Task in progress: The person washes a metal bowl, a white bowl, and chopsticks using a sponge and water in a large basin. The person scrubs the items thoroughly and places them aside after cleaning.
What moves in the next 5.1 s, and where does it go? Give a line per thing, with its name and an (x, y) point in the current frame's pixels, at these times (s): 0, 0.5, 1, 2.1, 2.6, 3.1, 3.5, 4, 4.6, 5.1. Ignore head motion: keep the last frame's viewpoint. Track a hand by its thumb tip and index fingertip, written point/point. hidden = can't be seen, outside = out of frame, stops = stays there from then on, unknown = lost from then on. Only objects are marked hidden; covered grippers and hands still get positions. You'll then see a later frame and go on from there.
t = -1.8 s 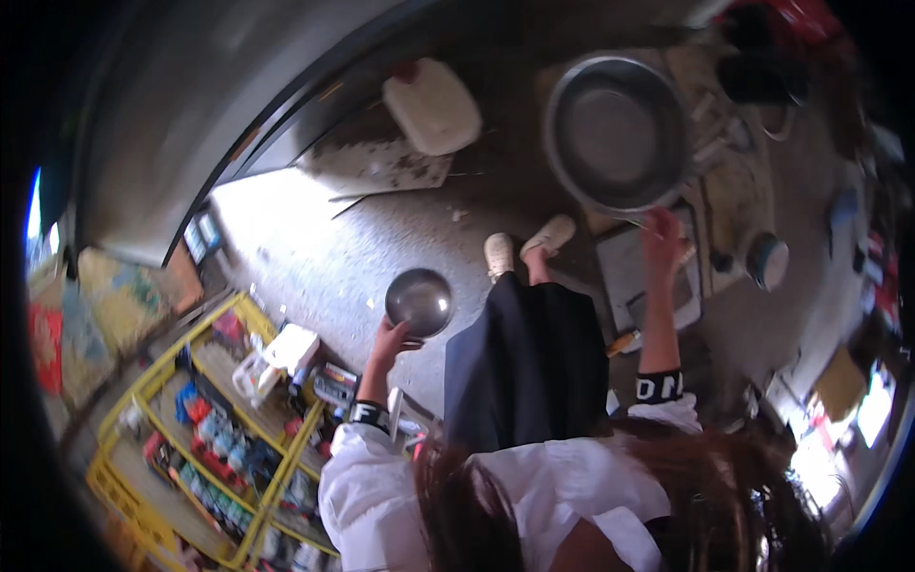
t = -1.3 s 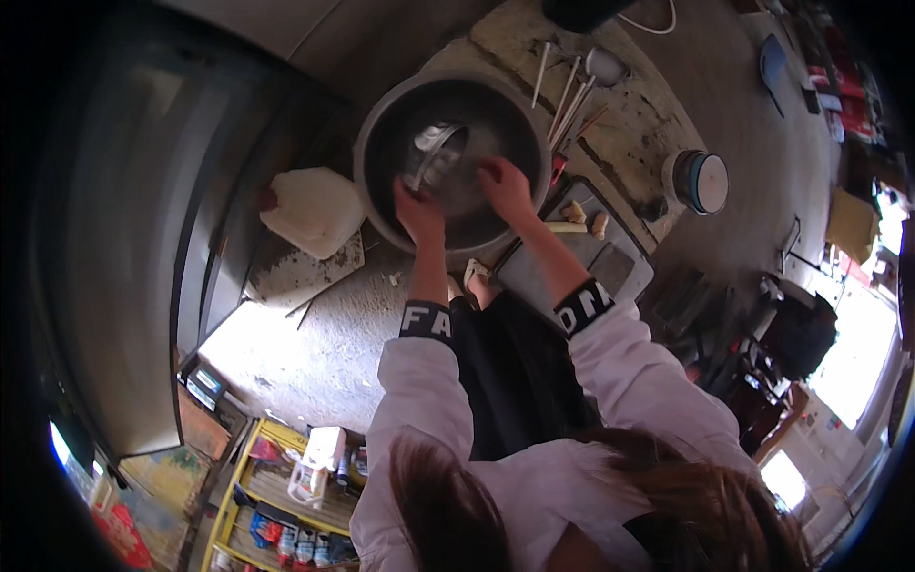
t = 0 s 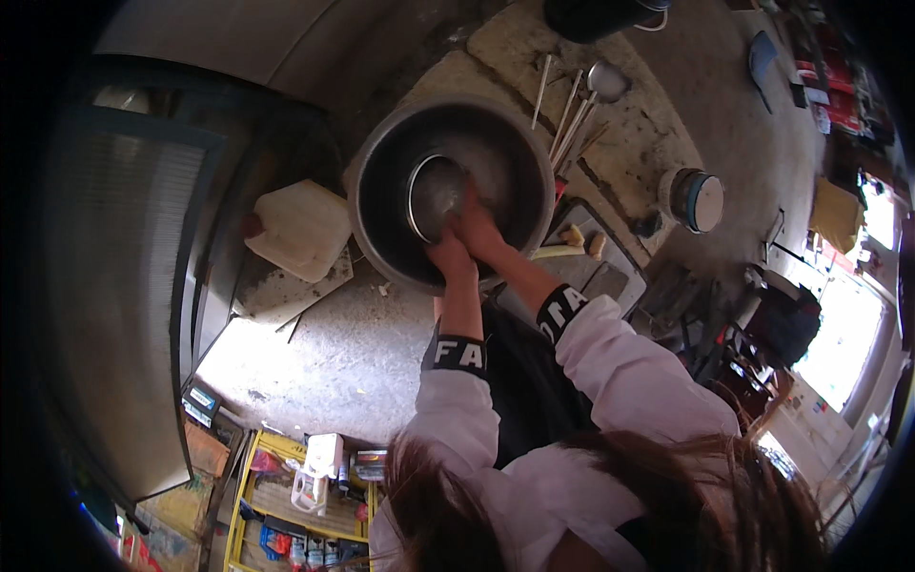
small steel bowl: (442, 197) (438, 206) (438, 205) (459, 192) (455, 199) (461, 218) (474, 219) (434, 219) (446, 213) (448, 211)
left hand: (449, 219)/(430, 210) (451, 240)/(432, 225) (449, 238)/(419, 227) (475, 231)/(468, 183) (480, 238)/(484, 204) (468, 211)/(470, 208) (478, 248)/(476, 229) (424, 223)/(419, 205) (420, 227)/(426, 210) (416, 238)/(426, 221)
right hand: (458, 213)/(471, 173) (466, 205)/(464, 169) (461, 225)/(470, 188) (499, 195)/(499, 169) (488, 180)/(493, 172) (464, 164)/(448, 176) (458, 159)/(452, 180) (465, 174)/(446, 180) (476, 155)/(457, 163) (480, 160)/(460, 169)

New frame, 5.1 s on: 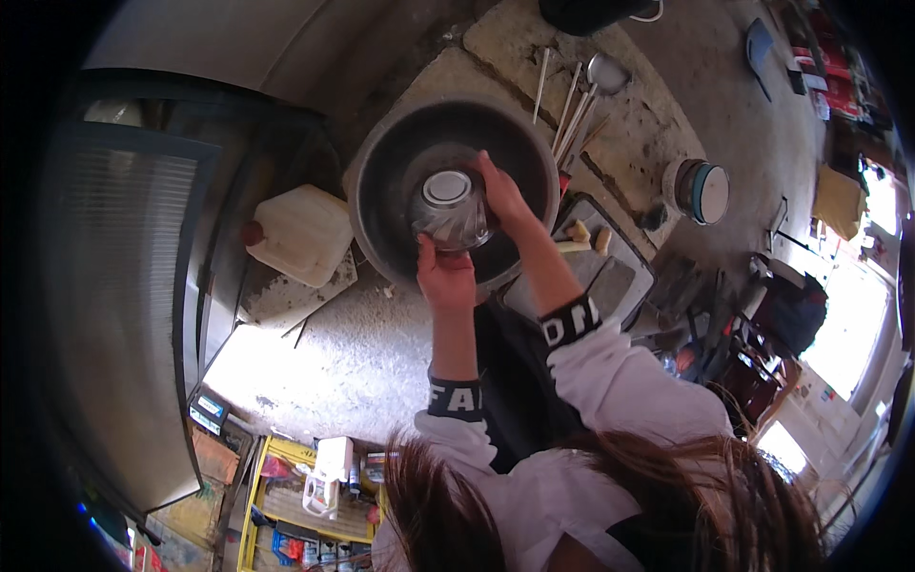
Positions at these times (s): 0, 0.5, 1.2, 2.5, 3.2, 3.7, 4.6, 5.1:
small steel bowl: (452, 209) (466, 222) (457, 184) (453, 185) (443, 200) (530, 230) (726, 200) (726, 200)
metal spatula with red handle: (583, 127) (583, 127) (583, 127) (583, 127) (583, 127) (583, 127) (590, 121) (629, 131)
left hand: (420, 238)/(430, 220) (466, 222)/(469, 213) (488, 219)/(478, 176) (450, 212)/(437, 197) (410, 236)/(389, 206) (435, 241)/(415, 195) (570, 181)/(560, 168) (548, 157)/(534, 126)
right hand: (483, 155)/(462, 166) (452, 163)/(436, 172) (481, 182)/(485, 167) (468, 205)/(484, 191) (473, 197)/(492, 178) (532, 217)/(541, 207) (719, 245)/(698, 248) (640, 217)/(627, 215)

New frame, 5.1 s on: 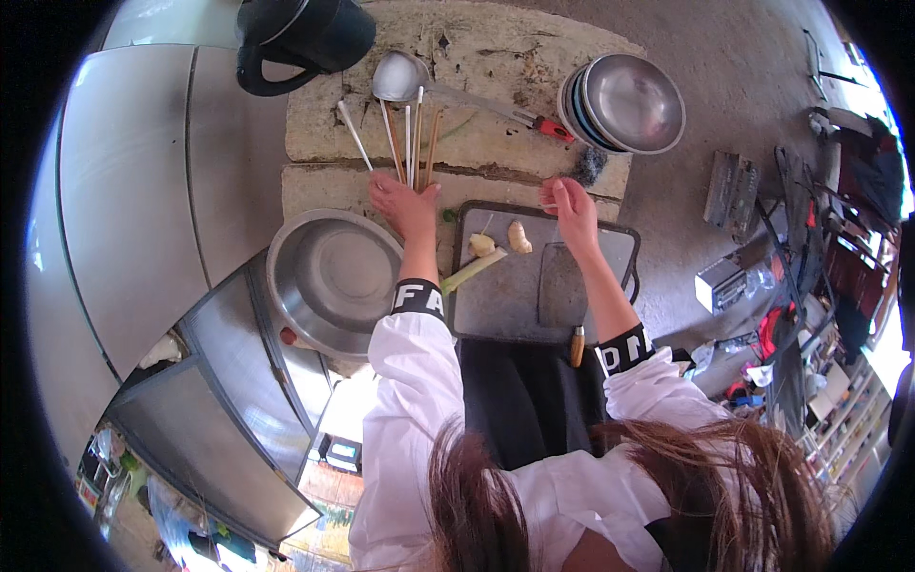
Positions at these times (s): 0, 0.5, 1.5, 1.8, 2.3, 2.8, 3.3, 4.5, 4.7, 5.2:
bunch of white and wooden chopsticks: (399, 144) (392, 152) (362, 258) (325, 243) (313, 256) (351, 275) (350, 286) (352, 281) (349, 264) (351, 288)
left hand: (425, 183)/(384, 174) (417, 190)/(409, 194) (333, 249)/(337, 236) (324, 233)/(343, 220) (302, 259)/(324, 236) (315, 278)/(330, 265) (307, 259)/(320, 239) (318, 306)/(336, 282) (353, 282)/(367, 264) (328, 295)/(336, 263)
right hand: (557, 183)/(547, 185) (555, 199)/(549, 201) (342, 211)/(339, 221) (324, 244)/(335, 231) (319, 258)/(332, 232) (343, 225)/(348, 229) (302, 283)/(304, 257) (350, 239)/(353, 239) (354, 247)/(363, 255) (334, 292)/(341, 265)

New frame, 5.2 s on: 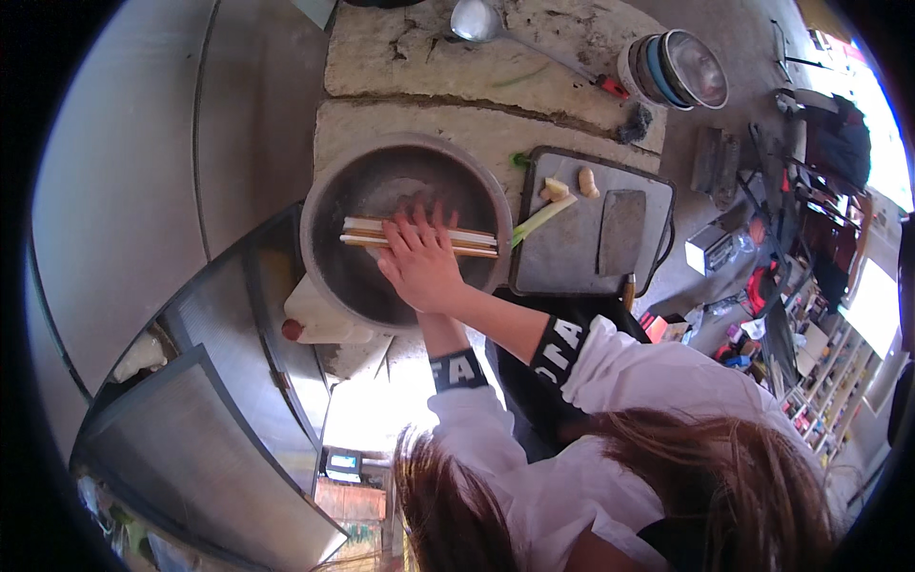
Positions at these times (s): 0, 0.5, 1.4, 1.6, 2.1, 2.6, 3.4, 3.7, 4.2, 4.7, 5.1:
bunch of white and wooden chopsticks: (420, 237) (405, 224) (412, 223) (400, 231) (405, 247) (399, 258) (379, 230) (404, 242) (407, 250) (400, 232) (411, 233)
left hand: (378, 256)/(390, 215) (370, 287)/(381, 251) (429, 237)/(433, 233) (381, 247)/(387, 241) (338, 223)/(348, 201) (325, 240)/(343, 207) (336, 241)/(344, 219) (323, 221)/(346, 194) (318, 243)/(342, 207) (353, 270)/(381, 241) (368, 255)/(393, 218)
right hand: (388, 250)/(397, 216) (396, 232)/(402, 206) (404, 189)/(400, 186) (391, 184)/(393, 189) (348, 248)/(347, 223) (342, 250)/(350, 212) (362, 192)/(360, 201) (343, 244)/(345, 217) (341, 242)/(351, 203) (398, 198)/(404, 209) (383, 250)/(390, 215)

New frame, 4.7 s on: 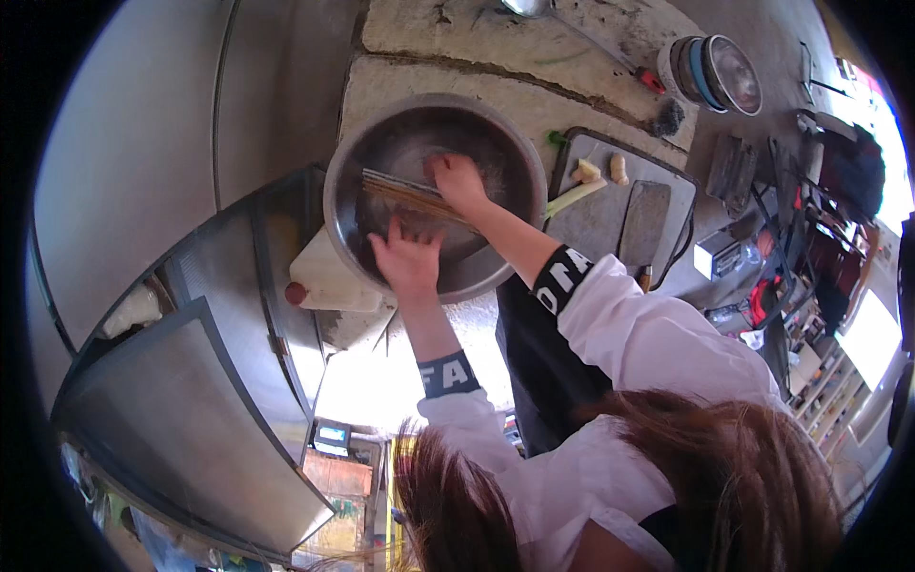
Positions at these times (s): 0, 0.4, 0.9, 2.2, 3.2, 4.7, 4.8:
bunch of white and wooden chopsticks: (422, 199) (436, 198) (423, 189) (488, 208) (447, 173) (449, 182) (445, 168)
left hand: (369, 233)/(400, 206) (388, 218)/(418, 181) (382, 224)/(419, 187) (463, 232)/(487, 237) (456, 209)/(458, 209) (471, 220)/(445, 219) (470, 223)/(434, 218)
right hand: (424, 162)/(427, 175) (404, 215)/(414, 180) (411, 194)/(420, 172) (431, 135)/(444, 145) (414, 158)/(421, 162) (421, 142)/(435, 126) (417, 151)/(439, 137)

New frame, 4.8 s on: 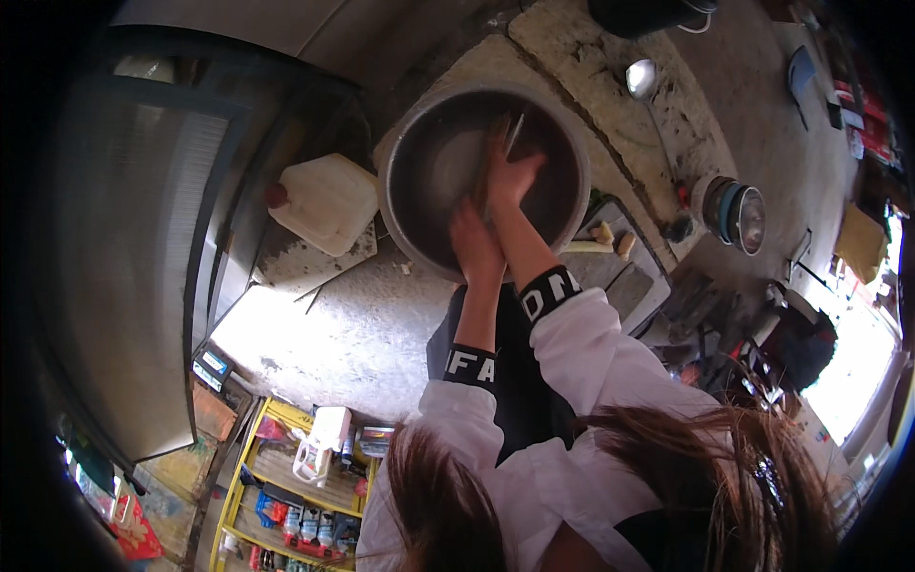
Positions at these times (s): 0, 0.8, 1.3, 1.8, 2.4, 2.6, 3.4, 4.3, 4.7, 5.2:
bunch of white and wooden chopsticks: (496, 166) (516, 217) (571, 245) (667, 285) hidden hidden hidden hidden hidden hidden
clear glass cup: hidden hidden hidden hidden hidden hidden hidden (462, 195) (481, 168) (487, 171)
left hand: (501, 219)/(475, 196) (460, 266)/(458, 255) (498, 205)/(514, 204) (428, 257)/(428, 253) (276, 369)/(280, 362) (165, 408)/(166, 397) (70, 365)/(69, 347) (451, 215)/(429, 193) (454, 185)/(431, 170) (470, 190)/(447, 168)
right hand: (499, 135)/(518, 138) (512, 210)/(515, 209) (562, 284)/(557, 274) (642, 371)/(638, 335) unknown

